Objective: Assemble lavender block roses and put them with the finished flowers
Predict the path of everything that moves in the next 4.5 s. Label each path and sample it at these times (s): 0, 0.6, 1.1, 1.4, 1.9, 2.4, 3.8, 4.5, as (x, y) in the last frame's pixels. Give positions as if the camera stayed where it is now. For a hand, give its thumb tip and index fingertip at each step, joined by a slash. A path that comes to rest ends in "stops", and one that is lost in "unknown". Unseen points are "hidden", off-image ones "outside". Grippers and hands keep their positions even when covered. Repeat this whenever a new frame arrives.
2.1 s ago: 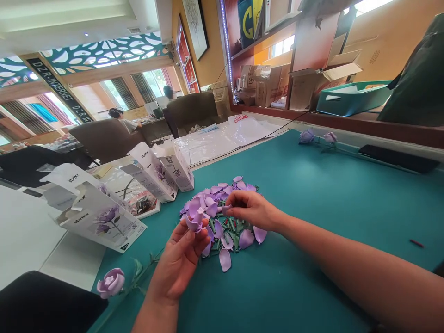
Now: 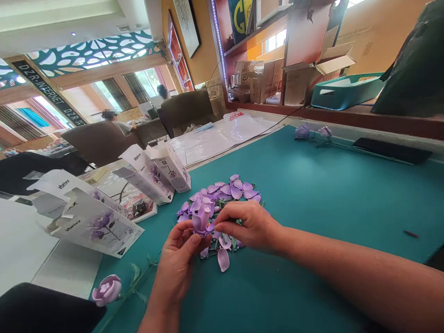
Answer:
lavender block rose head: (202, 220) (204, 221) (216, 224) (217, 225) (217, 225) (214, 225) (208, 222) (203, 221)
left hand: (202, 233)/(194, 224) (207, 235)/(199, 226) (214, 237)/(208, 228) (213, 237)/(206, 226) (211, 237)/(203, 226) (212, 234)/(201, 223) (211, 232)/(203, 222) (206, 231)/(199, 221)
right hand: (215, 228)/(217, 232) (214, 230)/(214, 224) (218, 259)/(207, 200) (215, 246)/(211, 209) (219, 237)/(214, 211) (216, 235)/(215, 212) (215, 234)/(208, 209) (214, 230)/(211, 213)

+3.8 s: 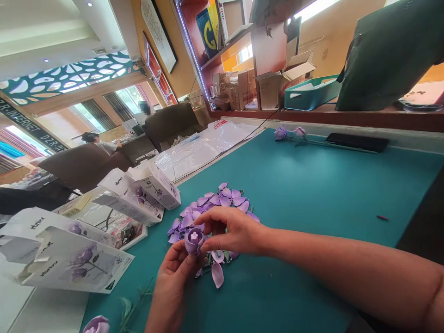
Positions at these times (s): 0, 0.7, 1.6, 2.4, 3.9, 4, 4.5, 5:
lavender block rose head: (194, 240) (189, 242) (175, 236) (174, 238) (191, 234) stops
lavender petal piece: hidden (233, 252) (233, 252) (230, 254) (201, 246) stops
left hand: (198, 252)/(191, 241) (192, 252)/(187, 240) (178, 249)/(173, 242) (178, 257)/(173, 245) (193, 251)/(183, 243) (194, 251)/(183, 243) (195, 252)/(185, 248) (194, 251)/(183, 248)
right hand: (201, 254)/(193, 228) (199, 249)/(195, 231) (238, 247)/(237, 236) (237, 249)/(232, 244) (207, 245)/(212, 245) (207, 245)/(213, 245) (208, 246)/(215, 248) (205, 246)/(208, 247)

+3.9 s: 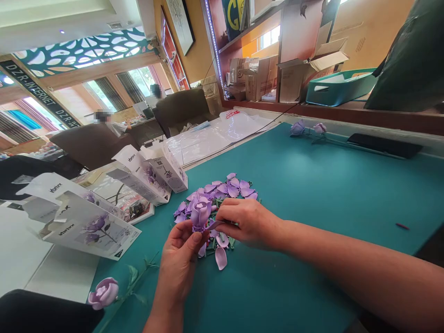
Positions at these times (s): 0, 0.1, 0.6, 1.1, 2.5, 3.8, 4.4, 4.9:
lavender block rose head: (201, 216) (200, 215) (202, 217) (202, 215) (195, 215) (184, 215) (187, 216) (197, 215)
lavender petal piece: hidden hidden hidden hidden hidden (227, 223) (213, 218) (209, 219)
left hand: (203, 231)/(191, 223) (203, 230)/(192, 223) (204, 232)/(193, 228) (204, 231)/(192, 227) (196, 226)/(190, 223) (183, 226)/(185, 220) (189, 227)/(185, 221) (194, 228)/(190, 224)
right hand: (216, 227)/(221, 228) (216, 227)/(222, 228) (217, 228)/(223, 232) (215, 228)/(217, 230) (228, 194)/(228, 198) (230, 216)/(222, 215) (216, 220)/(219, 225) (216, 218)/(216, 221)

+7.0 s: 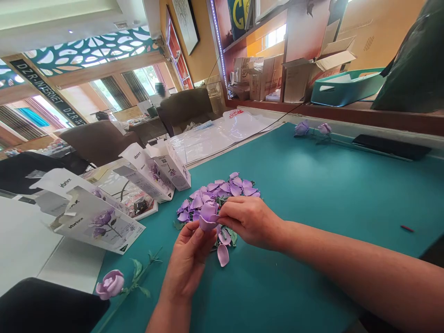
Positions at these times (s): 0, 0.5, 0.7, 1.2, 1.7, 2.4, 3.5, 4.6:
lavender block rose head: (208, 217) (206, 214) (206, 214) (204, 213) (207, 216) (209, 217) (181, 212) (189, 210)
left hand: (208, 227)/(201, 223) (203, 224)/(197, 222) (205, 225)/(198, 222) (200, 223)/(205, 222) (205, 223)/(210, 222) (206, 224)/(207, 221) (181, 225)/(186, 214) (187, 226)/(193, 217)
right hand: (219, 219)/(225, 224) (220, 216)/(221, 218) (220, 216)/(222, 220) (224, 202)/(214, 197) (219, 226)/(203, 206) (218, 225)/(206, 206) (223, 227)/(215, 227) (222, 209)/(222, 213)

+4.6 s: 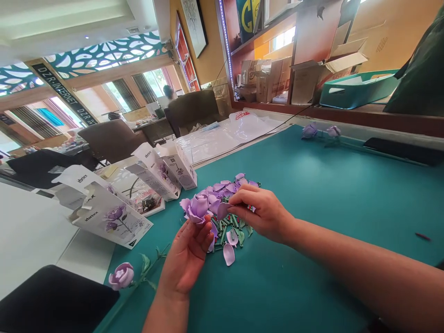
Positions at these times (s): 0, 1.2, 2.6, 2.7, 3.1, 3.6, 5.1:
lavender block rose head: (197, 208) (211, 209) (213, 210) (213, 210) (215, 212) (217, 213) (222, 214)
lavender petal piece: (223, 211) (218, 217) (218, 218) (218, 218) (218, 219) (224, 219) (225, 216)
left hand: (194, 223)/(201, 215) (208, 224)/(204, 219) (213, 223)/(208, 217) (213, 223)/(209, 217) (214, 224)/(208, 218) (212, 223)/(206, 218) (219, 225)/(210, 220)
right hand: (230, 208)/(230, 212) (226, 218)/(231, 224) (224, 222)/(230, 222) (226, 217)/(231, 217) (229, 215)/(230, 217) (235, 214)/(239, 222) (236, 213)/(241, 221)

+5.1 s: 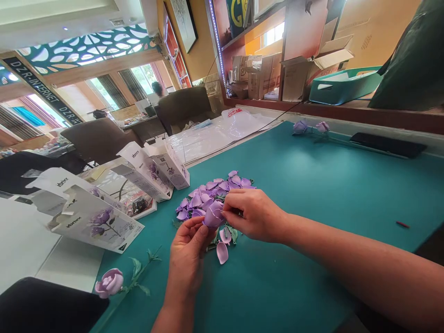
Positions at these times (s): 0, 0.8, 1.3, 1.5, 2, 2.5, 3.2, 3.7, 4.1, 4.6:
lavender block rose head: (213, 214) (205, 209) (196, 212) (192, 214) (195, 213) (193, 211) (193, 209) (193, 209) (193, 208) (189, 209)
lavender petal piece: hidden hidden hidden hidden hidden hidden (224, 211) (221, 211) (220, 203) (219, 197)
left hand: (210, 225)/(202, 220) (200, 222)/(195, 218) (197, 223)/(192, 215) (191, 225)/(186, 212) (194, 223)/(191, 213) (194, 226)/(192, 213) (193, 225)/(194, 216) (193, 224)/(196, 215) (193, 222)/(195, 215) (189, 224)/(192, 216)
right hand: (227, 212)/(232, 219) (224, 201)/(227, 208) (245, 179)/(240, 181) (251, 184)/(246, 184) (246, 191)/(246, 190) (247, 187)/(246, 190) (234, 191)/(226, 191) (229, 212)/(223, 216) (224, 205)/(224, 209) (230, 200)/(219, 202)

